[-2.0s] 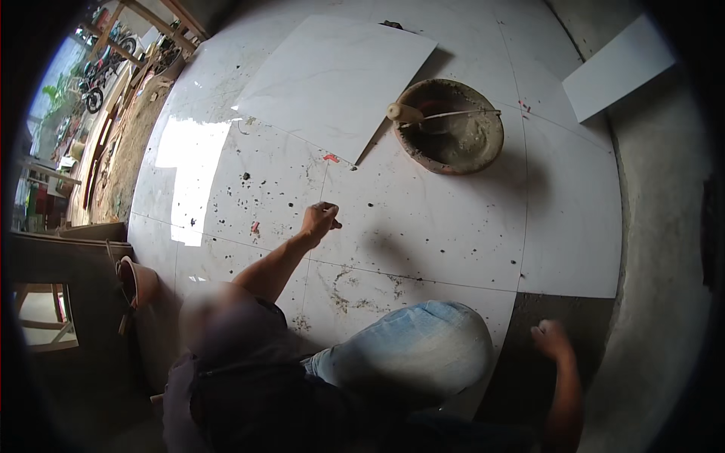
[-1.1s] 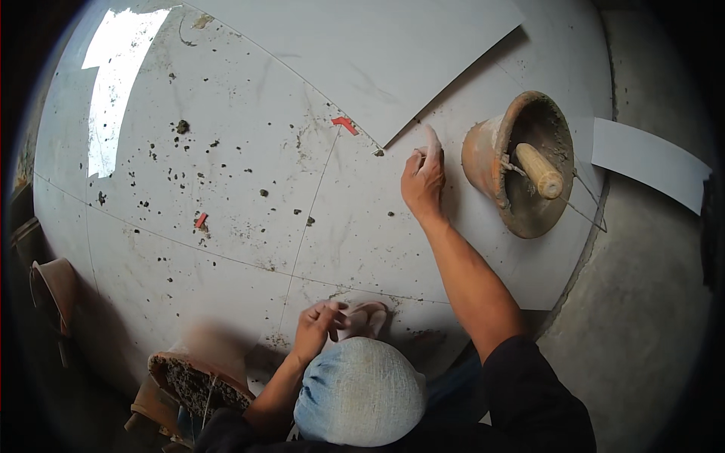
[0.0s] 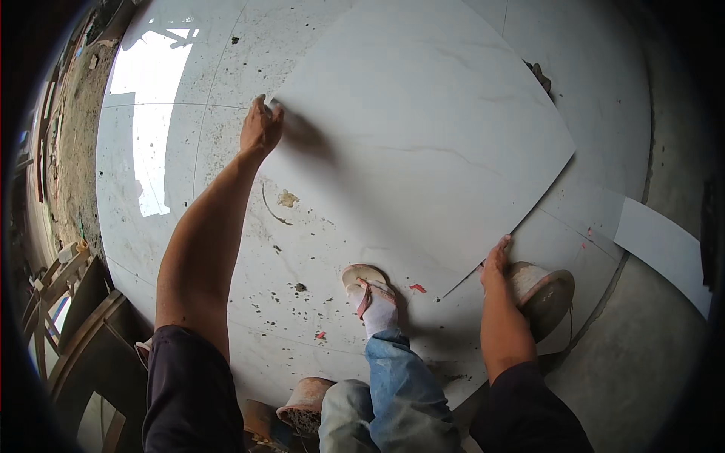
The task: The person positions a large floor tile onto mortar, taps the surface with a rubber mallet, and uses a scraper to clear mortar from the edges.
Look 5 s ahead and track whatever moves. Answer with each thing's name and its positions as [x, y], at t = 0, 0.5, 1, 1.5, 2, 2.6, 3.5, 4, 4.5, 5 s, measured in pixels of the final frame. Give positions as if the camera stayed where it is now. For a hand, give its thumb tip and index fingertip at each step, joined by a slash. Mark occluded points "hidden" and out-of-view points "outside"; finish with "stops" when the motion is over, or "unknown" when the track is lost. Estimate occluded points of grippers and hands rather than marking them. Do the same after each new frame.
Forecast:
large white marble-pattern floor tile: [419, 142] [430, 146] [440, 326] outside outside [502, 404] [508, 382] [508, 379] [508, 380] [495, 360]
left hand: [278, 106]/[261, 97] [272, 76]/[271, 88] [60, 118]/[110, 173] outside/[218, 436] [539, 428]/[521, 438] [543, 354]/[538, 356] [531, 339]/[522, 337] [527, 346]/[521, 338] [525, 349]/[520, 340] [523, 351]/[520, 347]
right hand: [509, 235]/[498, 247] [517, 237]/[501, 256] [537, 382]/[494, 394] outside outside [459, 433]/[445, 429] [466, 410]/[453, 405] stops

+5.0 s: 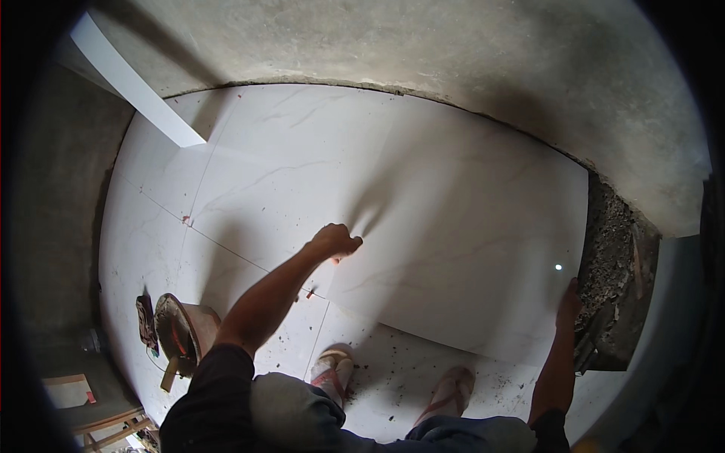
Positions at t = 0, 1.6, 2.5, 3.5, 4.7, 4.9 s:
large white marble-pattern floor tile: [467, 230] [472, 258] [434, 232] [439, 217] [517, 284] [517, 284]
left hand: [359, 240]/[341, 255] [336, 293]/[336, 292] [384, 290]/[371, 254] [393, 254]/[379, 217] [411, 333]/[444, 325] [457, 342]/[492, 330]
right hand: [574, 278]/[565, 297] [581, 274]/[581, 290] [454, 222]/[466, 186] [404, 185]/[431, 158] outside outside

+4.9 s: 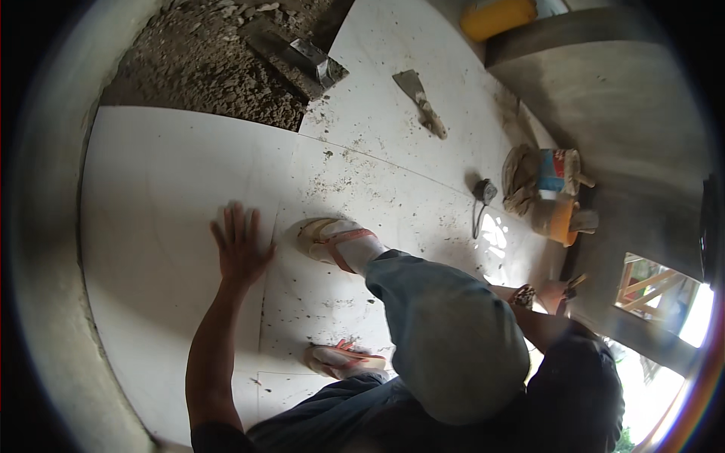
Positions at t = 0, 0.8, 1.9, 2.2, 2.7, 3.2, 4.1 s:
rubber mallet with wooden handle: hidden hidden [572, 300] [572, 300] [572, 300] [572, 300] [558, 283]
left hand: [272, 246]/[254, 210] [279, 157]/[266, 123] [241, 277]/[219, 235] [223, 273]/[222, 229] [249, 272]/[237, 252] [312, 340]/[277, 322] [445, 428]/[430, 413]
right hand: [452, 282]/[452, 263] [464, 233]/[469, 224] [376, 362]/[379, 363] [371, 364]/[366, 366] [439, 376]/[420, 378] [543, 341]/[546, 335] [565, 282]/[567, 281]

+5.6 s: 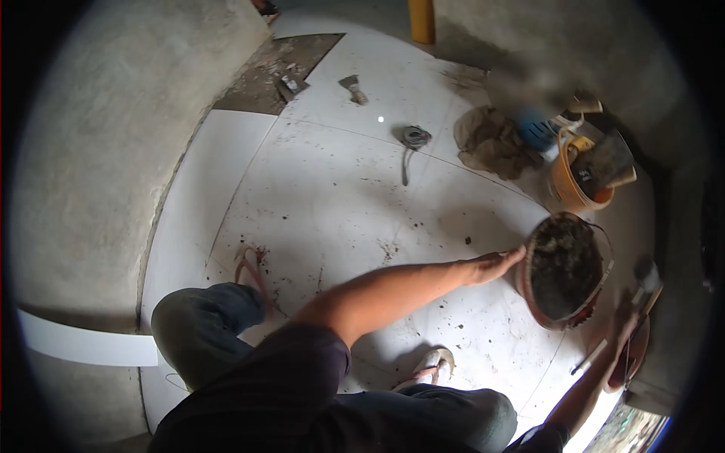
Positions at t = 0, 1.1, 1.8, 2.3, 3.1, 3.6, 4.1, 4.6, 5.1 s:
rubber mallet with wooden handle: [634, 297] [255, 175] [268, 154] [257, 174] [262, 170] [235, 163] [236, 146] [242, 168] [255, 149]
left hand: [521, 246]/[513, 255] [239, 215]/[224, 207] [238, 210]/[223, 204] [238, 208]/[223, 203] [216, 214]/[203, 225] [215, 215]/[200, 218] [216, 212]/[206, 219] [216, 210]/[206, 217] [202, 202]/[192, 210]
right hand: [620, 307]/[626, 295] [252, 191]/[266, 195] [257, 174]/[266, 189] [251, 191]/[265, 190] [253, 186]/[264, 186] [236, 180]/[245, 181] [234, 176]/[242, 177] [236, 179]/[247, 178] [248, 174]/[257, 174]

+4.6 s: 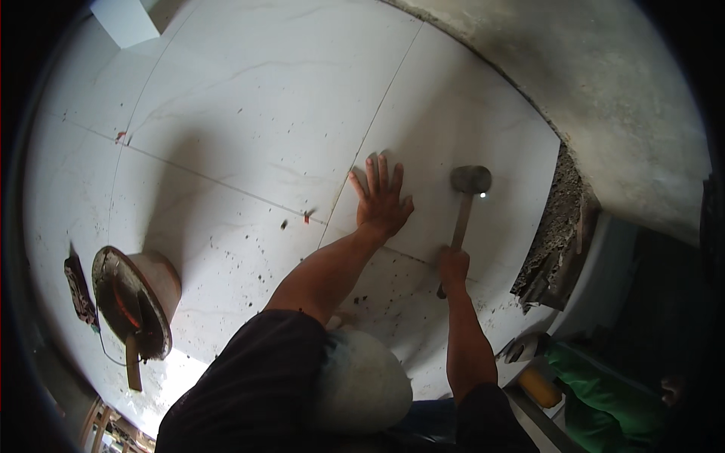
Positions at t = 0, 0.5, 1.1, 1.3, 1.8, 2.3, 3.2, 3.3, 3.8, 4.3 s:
rubber mallet with wooden handle: [466, 204] [487, 232] [486, 225] [487, 205] [502, 216] [481, 228] [493, 215] [487, 228] [492, 228] [495, 240]
left hand: [412, 198]/[401, 164] [431, 151]/[418, 117] [422, 133]/[407, 100] [406, 123]/[388, 92] [410, 184]/[411, 148] [418, 257]/[435, 230] [416, 250]/[436, 218] unknown
right hand: [454, 241]/[451, 249] [455, 264]/[450, 273] [464, 263]/[458, 271] [464, 252]/[461, 258] [471, 250]/[466, 257] [459, 263]/[457, 269] [464, 263]/[460, 267] [464, 265]/[461, 268] [471, 270]/[467, 273] [468, 272]/[465, 277]

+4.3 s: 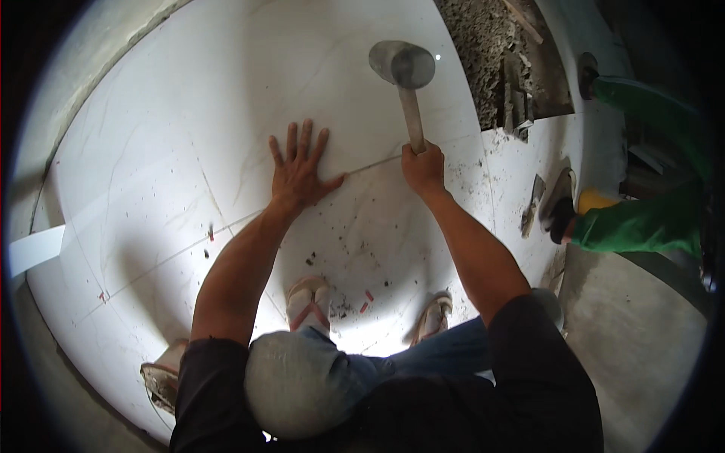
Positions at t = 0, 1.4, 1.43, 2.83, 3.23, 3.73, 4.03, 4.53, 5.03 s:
rubber mallet with wooden handle: [408, 95] [377, 97] [376, 105] [363, 111] [375, 114] [386, 87] [388, 75] [375, 43] [371, 59]
left hand: [341, 177]/[322, 129] [340, 172]/[318, 130] [343, 172]/[321, 129] [252, 142]/[212, 134] [262, 145]/[227, 127] [391, 172]/[398, 129] [399, 164]/[403, 124] [395, 177]/[395, 127] [420, 169]/[406, 125]
right hand: [406, 150]/[412, 154] [386, 147]/[396, 151] [389, 152]/[399, 156] [378, 164]/[388, 178] [388, 169]/[399, 175] [412, 138]/[418, 147] [438, 116]/[442, 121] [432, 63]/[433, 60] [429, 62]/[430, 61]

